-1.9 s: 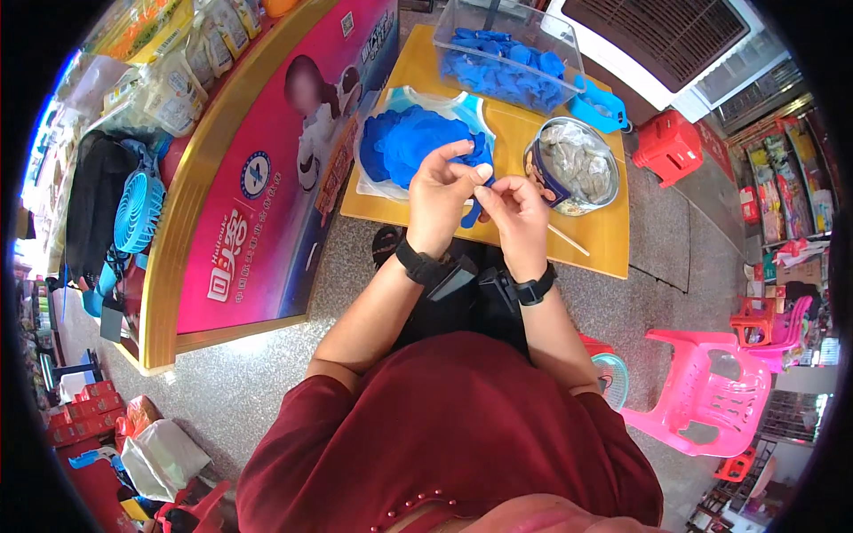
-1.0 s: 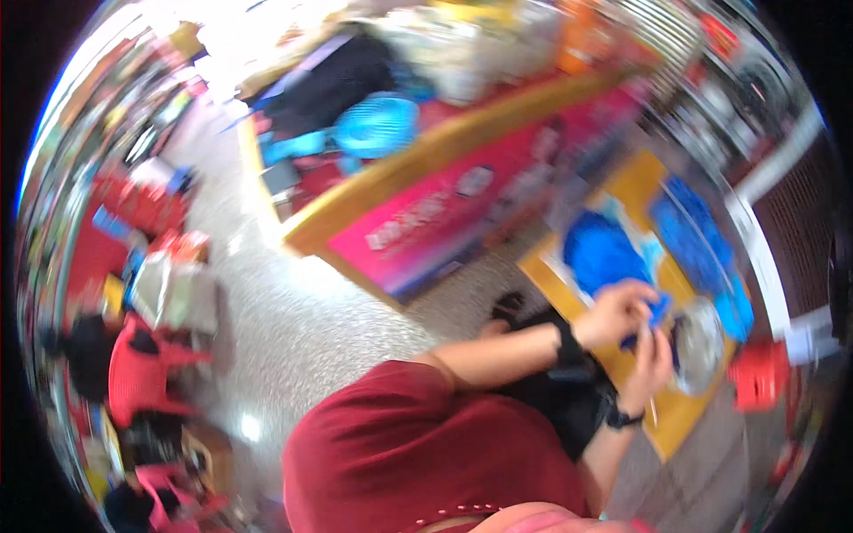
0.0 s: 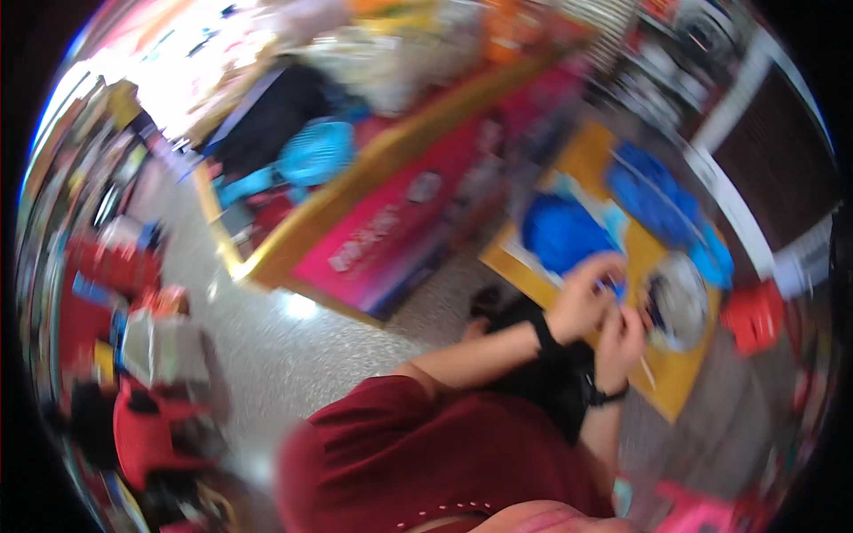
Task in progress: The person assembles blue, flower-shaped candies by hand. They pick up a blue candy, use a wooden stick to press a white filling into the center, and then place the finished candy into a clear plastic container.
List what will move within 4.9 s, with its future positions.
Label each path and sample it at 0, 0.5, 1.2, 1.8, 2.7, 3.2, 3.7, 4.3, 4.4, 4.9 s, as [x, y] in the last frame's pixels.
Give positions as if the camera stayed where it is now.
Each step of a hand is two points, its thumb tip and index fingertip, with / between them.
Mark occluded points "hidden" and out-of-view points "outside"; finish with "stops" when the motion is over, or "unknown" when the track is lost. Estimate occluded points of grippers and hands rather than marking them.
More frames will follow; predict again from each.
blue fabric flower piece: [616, 289] [616, 311] [600, 306] [601, 315] [604, 324] [609, 322] [602, 318] [613, 292] [620, 292] [624, 293]
left hand: [606, 292]/[620, 260] [616, 304]/[622, 275] [603, 301]/[616, 280] [602, 303]/[614, 275] [613, 298]/[621, 285] [623, 293]/[630, 283] [622, 316]/[631, 294] [599, 288]/[621, 273] [603, 291]/[616, 273] [610, 296]/[615, 265]
right hand: [614, 311]/[615, 307] [627, 313]/[629, 311] [608, 313]/[608, 313] [614, 315]/[615, 319] [619, 319]/[619, 321] [621, 325]/[633, 310] [624, 319]/[622, 315] [604, 324]/[600, 320] [604, 325]/[600, 321] [619, 327]/[610, 324]

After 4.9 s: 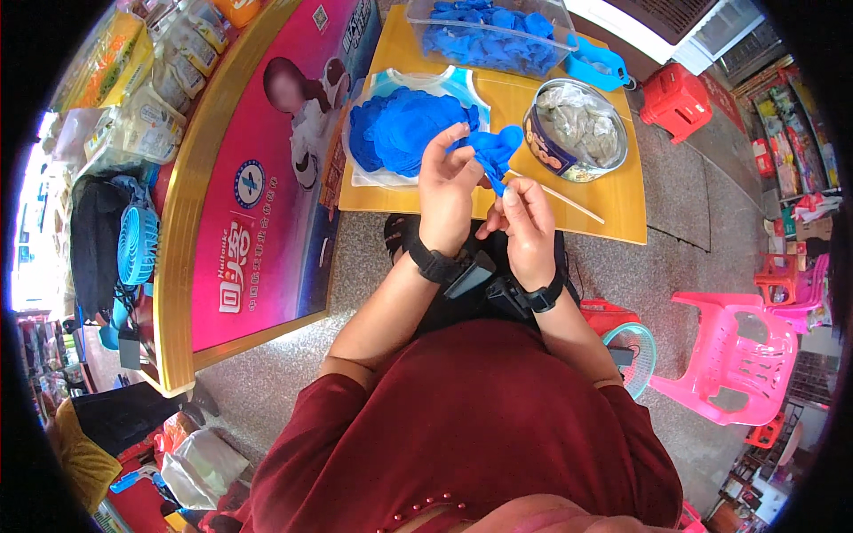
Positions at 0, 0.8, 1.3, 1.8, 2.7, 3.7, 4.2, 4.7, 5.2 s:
blue fabric flower piece: [494, 152] [498, 157] [516, 197] [505, 211] [505, 171] [471, 148] [474, 149] [494, 165] [491, 159]
thin wooden stick: [557, 195] [557, 195] [557, 195] [557, 195] [557, 195] [522, 187] [524, 192] [519, 198] [514, 192]
left hand: [481, 164]/[466, 129] [489, 167]/[475, 133] [513, 184]/[521, 172] [516, 191]/[522, 164] [496, 161]/[501, 156] [475, 144]/[471, 129] [483, 149]/[476, 131] [486, 148]/[498, 159] [481, 150]/[497, 166]
right hand: [510, 192]/[499, 194] [502, 195]/[505, 191] [525, 174]/[524, 172] [514, 198]/[504, 176] [513, 184]/[513, 184] [552, 213]/[555, 207] [550, 217]/[552, 209] [533, 212]/[531, 202] [530, 209]/[524, 201]

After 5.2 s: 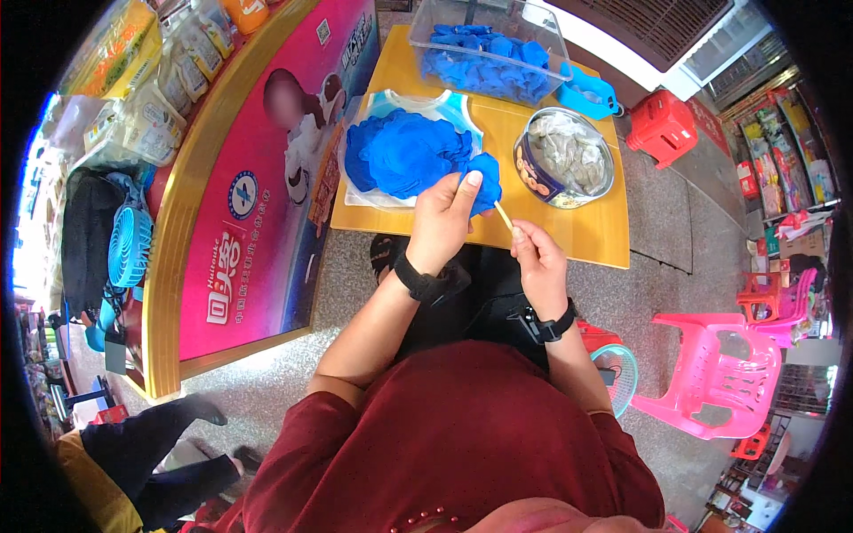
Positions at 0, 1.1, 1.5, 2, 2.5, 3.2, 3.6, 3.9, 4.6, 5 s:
blue fabric flower piece: [482, 184] [477, 200] [485, 195] [479, 208] [477, 198] [482, 191] [478, 196] [481, 197] [488, 195] [499, 208]
thin wooden stick: [505, 217] [498, 225] [501, 224] [487, 233] [495, 222] [492, 228] [486, 233] [485, 242] [486, 236] [508, 227]
left hand: [474, 175]/[487, 191] [466, 170]/[483, 177] [475, 174]/[487, 195] [476, 174]/[485, 181] [458, 166]/[481, 167] [476, 176]/[484, 198] [474, 168]/[487, 186] [475, 178]/[492, 191] [484, 179]/[499, 190] [511, 195]/[511, 212]
right hand: [517, 233]/[512, 225] [510, 232]/[496, 234] [509, 233]/[495, 238] [495, 242]/[481, 248] [507, 235]/[489, 241] [502, 236]/[486, 239] [500, 239]/[485, 246] [499, 233]/[481, 239] [508, 228]/[491, 232] [521, 233]/[518, 223]

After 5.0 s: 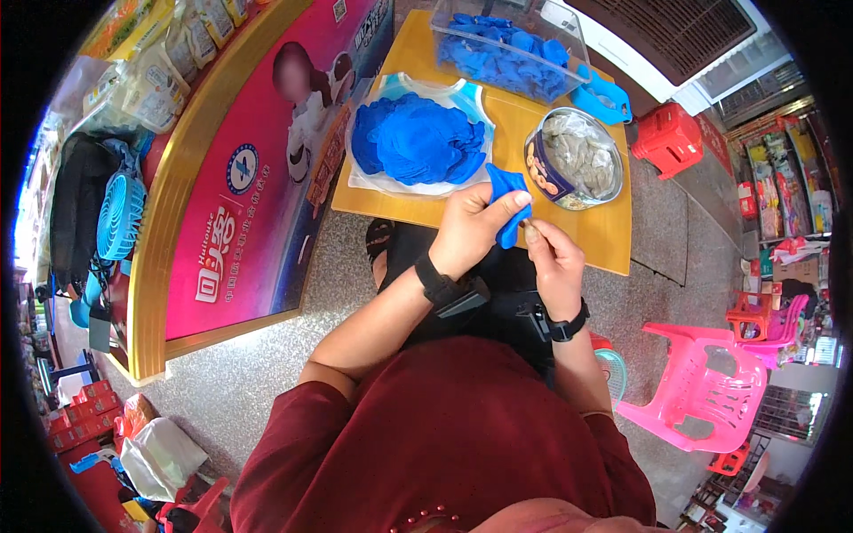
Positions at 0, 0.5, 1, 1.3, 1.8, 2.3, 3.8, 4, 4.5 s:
blue fabric flower piece: [510, 204] [497, 189] [499, 200] [497, 205] [499, 201] [502, 208] [494, 197] [488, 183] [503, 168]
thin wooden stick: [525, 225] [521, 215] [514, 226] [509, 247] [515, 236] [513, 227] hidden [504, 229] [515, 215]
left hand: [524, 192]/[522, 210] [499, 174]/[509, 182] [501, 173]/[503, 163] [497, 177]/[500, 175] [495, 169]/[500, 168] [514, 188]/[518, 192] [489, 170]/[502, 173] [501, 179]/[510, 167] [495, 170]/[502, 156]
right hand: [529, 232]/[526, 221] [531, 235]/[516, 232] [520, 235]/[509, 242] [517, 241]/[500, 245] [521, 234]/[505, 239] [515, 236]/[505, 231] [517, 229]/[499, 228] [522, 247]/[510, 253] [523, 237]/[517, 232]

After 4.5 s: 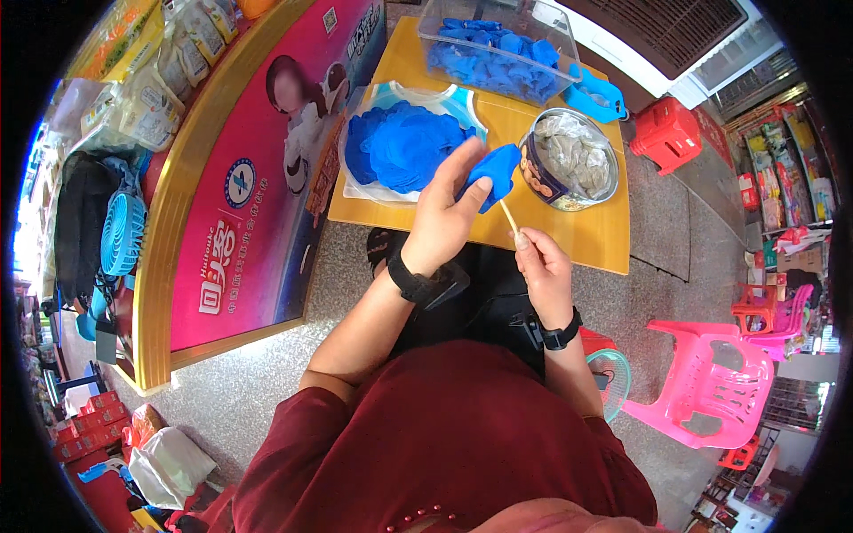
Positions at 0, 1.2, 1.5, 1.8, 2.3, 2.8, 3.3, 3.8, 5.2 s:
blue fabric flower piece: [493, 173] [490, 190] [494, 185] [487, 206] [486, 208] [480, 189] [490, 189] [488, 207] [490, 208]
thin wooden stick: [509, 219] [505, 222] [524, 201] [515, 225] [514, 222] [493, 237] [506, 229] [508, 231] [495, 250]
left hand: [485, 175]/[492, 161] [488, 179]/[487, 198] [485, 177]/[492, 201] [499, 184]/[499, 194] [503, 191]/[498, 207] [491, 183]/[504, 176] [488, 179]/[489, 179] [484, 176]/[490, 191] [487, 181]/[499, 191]
right hand: [518, 241]/[512, 236] [515, 239]/[510, 233] [535, 220]/[519, 221] [525, 241]/[513, 239] [523, 238]/[509, 237] [508, 246]/[492, 253] [513, 241]/[501, 242] [512, 239]/[504, 233] [509, 235]/[492, 243]

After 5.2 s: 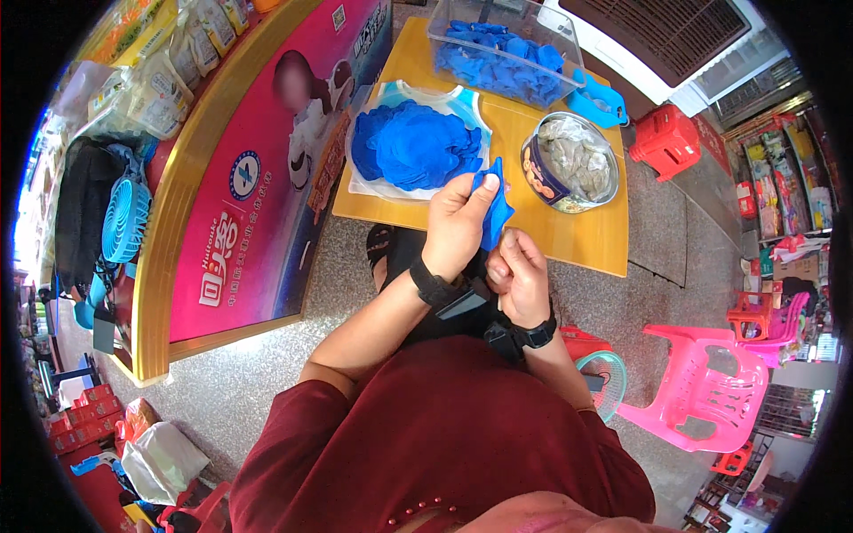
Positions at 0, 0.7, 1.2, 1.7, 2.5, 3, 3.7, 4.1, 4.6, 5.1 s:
blue fabric flower piece: [494, 207] [484, 215] [514, 180] [500, 188] [495, 180] [492, 175] [508, 171] [507, 176] [507, 184] [510, 187]
thin wooden stick: [498, 248] [573, 227] stops
small grey-white filling pouch: hidden hidden hidden hidden hidden [588, 182] [505, 224] [520, 213] [511, 230] [513, 229]
left hand: [493, 179]/[504, 189] [488, 187]/[495, 175] [516, 200]/[509, 187] [492, 192]/[494, 189] [484, 185]/[485, 180] [481, 179]/[482, 174] [491, 189]/[495, 178] [497, 198]/[508, 186] [492, 197]/[499, 180] [497, 202]/[512, 187]
right hand: [512, 233]/[495, 241] [515, 216]/[511, 198] [514, 203]/[514, 203] [546, 176]/[544, 180] [585, 167]/[577, 146] [600, 167]/[585, 154] [501, 205]/[500, 195] [522, 188]/[517, 194] [509, 212]/[507, 199] [515, 207]/[509, 209]

